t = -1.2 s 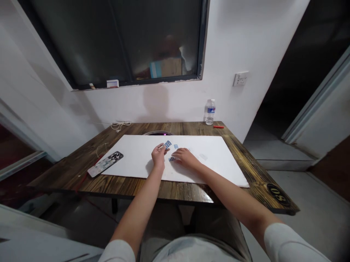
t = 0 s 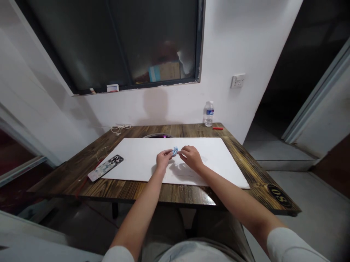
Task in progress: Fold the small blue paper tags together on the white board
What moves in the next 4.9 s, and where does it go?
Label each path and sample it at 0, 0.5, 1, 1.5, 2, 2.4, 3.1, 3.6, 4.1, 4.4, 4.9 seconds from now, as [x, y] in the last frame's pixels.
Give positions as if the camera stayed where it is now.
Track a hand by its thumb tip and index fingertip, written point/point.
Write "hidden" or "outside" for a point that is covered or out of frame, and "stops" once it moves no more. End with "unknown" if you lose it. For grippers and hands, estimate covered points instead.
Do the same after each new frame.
blue patterned paper tag stack: [174, 152] [176, 152] [167, 147] [163, 147] [164, 147] [164, 147] [180, 153] [181, 154] [178, 152] [172, 150] [172, 149]
small blue paper tag: [176, 148] [176, 148] [176, 148] [176, 148] [176, 148] [173, 146] [182, 152] hidden hidden hidden hidden
left hand: [175, 152]/[172, 150] [177, 151]/[175, 150] [167, 148]/[164, 146] [163, 147]/[160, 145] [163, 148]/[161, 146] [163, 148]/[161, 146] [179, 153]/[178, 150] [181, 155]/[180, 151] [178, 153]/[175, 149] [171, 150]/[169, 147] [171, 150]/[168, 148]
right hand: [180, 153]/[178, 154] [179, 154]/[178, 156] [183, 151]/[180, 151] [178, 148]/[176, 146] [177, 149]/[176, 147] [174, 144]/[176, 145] [182, 153]/[186, 154] [182, 152]/[182, 150] [185, 151]/[184, 148] [198, 148]/[196, 147] [202, 159]/[199, 155]

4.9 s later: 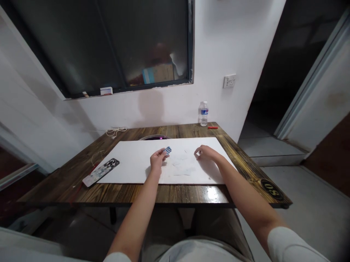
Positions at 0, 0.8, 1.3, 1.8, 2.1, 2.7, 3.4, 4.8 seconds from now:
blue patterned paper tag stack: [168, 150] [168, 150] [168, 150] [168, 150] [168, 151] [168, 151] [168, 150] [176, 153]
left hand: [167, 151]/[165, 149] [167, 152]/[165, 149] [168, 152]/[165, 149] [167, 152]/[165, 149] [168, 152]/[165, 149] [168, 152]/[165, 149] [168, 152]/[165, 149] [176, 153]/[175, 150]
right hand: [198, 159]/[195, 155] [199, 159]/[196, 156] [199, 159]/[196, 155] [199, 159]/[197, 155] [199, 159]/[197, 157] [199, 160]/[197, 155] [202, 160]/[199, 156] [179, 154]/[175, 153]

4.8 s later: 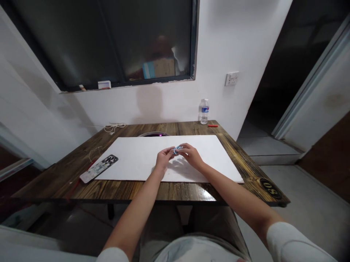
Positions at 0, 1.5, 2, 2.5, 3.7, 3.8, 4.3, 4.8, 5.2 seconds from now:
blue patterned paper tag stack: [176, 151] [179, 151] [179, 151] [180, 151] [169, 145] [169, 145] [169, 146] stops
left hand: [176, 150]/[174, 148] [181, 155]/[181, 153] [181, 156]/[180, 155] [180, 155]/[180, 154] [168, 147]/[166, 148] stops
right hand: [179, 152]/[175, 151] [177, 155]/[177, 151] [178, 154]/[177, 151] [178, 154]/[176, 149] [186, 174]/[186, 170] [186, 173]/[186, 170] [187, 173]/[183, 169] [187, 170]/[184, 169] [184, 160]/[179, 163]

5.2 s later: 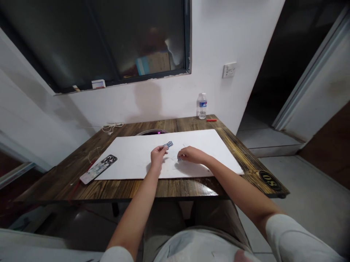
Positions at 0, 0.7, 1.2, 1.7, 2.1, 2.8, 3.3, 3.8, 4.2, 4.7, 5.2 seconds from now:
blue patterned paper tag stack: [169, 144] [178, 152] [179, 152] [181, 156] [182, 159] [183, 159] [182, 156] [181, 151] [164, 141] [165, 142] [171, 145]
left hand: [169, 146]/[166, 147] [180, 153]/[177, 154] [179, 154]/[178, 154] [180, 160]/[183, 156] [181, 161]/[183, 160] [182, 161]/[181, 162] [180, 159]/[180, 160] [179, 153]/[177, 153] [164, 144]/[162, 144] [165, 144]/[163, 145] [171, 146]/[169, 148]
right hand: [182, 157]/[178, 160] [180, 150]/[180, 151] [178, 151]/[179, 147] [186, 157]/[185, 157] [187, 159]/[186, 158] [187, 160]/[186, 159] [186, 158]/[186, 158] [184, 152]/[184, 150] [190, 166]/[187, 161] [191, 165]/[189, 165] [180, 155]/[182, 155]

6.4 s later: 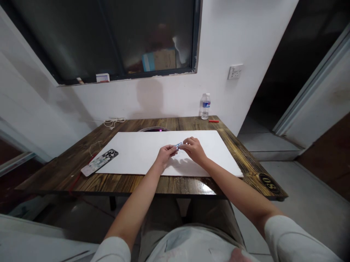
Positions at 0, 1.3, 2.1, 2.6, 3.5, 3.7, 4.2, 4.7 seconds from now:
blue patterned paper tag stack: [179, 146] [178, 146] [181, 148] [180, 148] [171, 142] [171, 142] [175, 145] [178, 146]
left hand: [177, 147]/[176, 148] [177, 147]/[174, 148] [180, 150]/[179, 151] [179, 149]/[177, 149] [170, 143]/[168, 145] [170, 143]/[167, 144] [174, 146]/[171, 147] [177, 147]/[175, 148]
right hand: [180, 147]/[178, 148] [182, 146]/[180, 144] [179, 148]/[183, 147] [181, 144]/[184, 148] [187, 151]/[183, 151] [187, 150]/[184, 149] [184, 144]/[182, 146] [183, 147]/[179, 148]

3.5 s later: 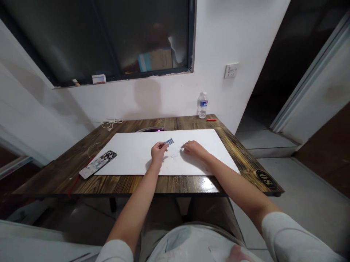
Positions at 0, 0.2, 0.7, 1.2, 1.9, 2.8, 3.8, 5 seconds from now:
blue patterned paper tag stack: [169, 142] [169, 142] [173, 145] [176, 146] [171, 141] [171, 143] [178, 148] [171, 143]
left hand: [168, 143]/[166, 145] [168, 143]/[166, 144] [172, 146]/[170, 147] [175, 147]/[174, 148] [170, 143]/[168, 144] [170, 144]/[168, 145] [180, 151]/[177, 151] [170, 144]/[168, 146]
right hand: [185, 151]/[181, 150] [185, 150]/[182, 149] [182, 144]/[180, 145] [181, 146]/[177, 147] [180, 148]/[176, 142] [183, 150]/[180, 150] [177, 146]/[179, 148] [189, 154]/[190, 155]

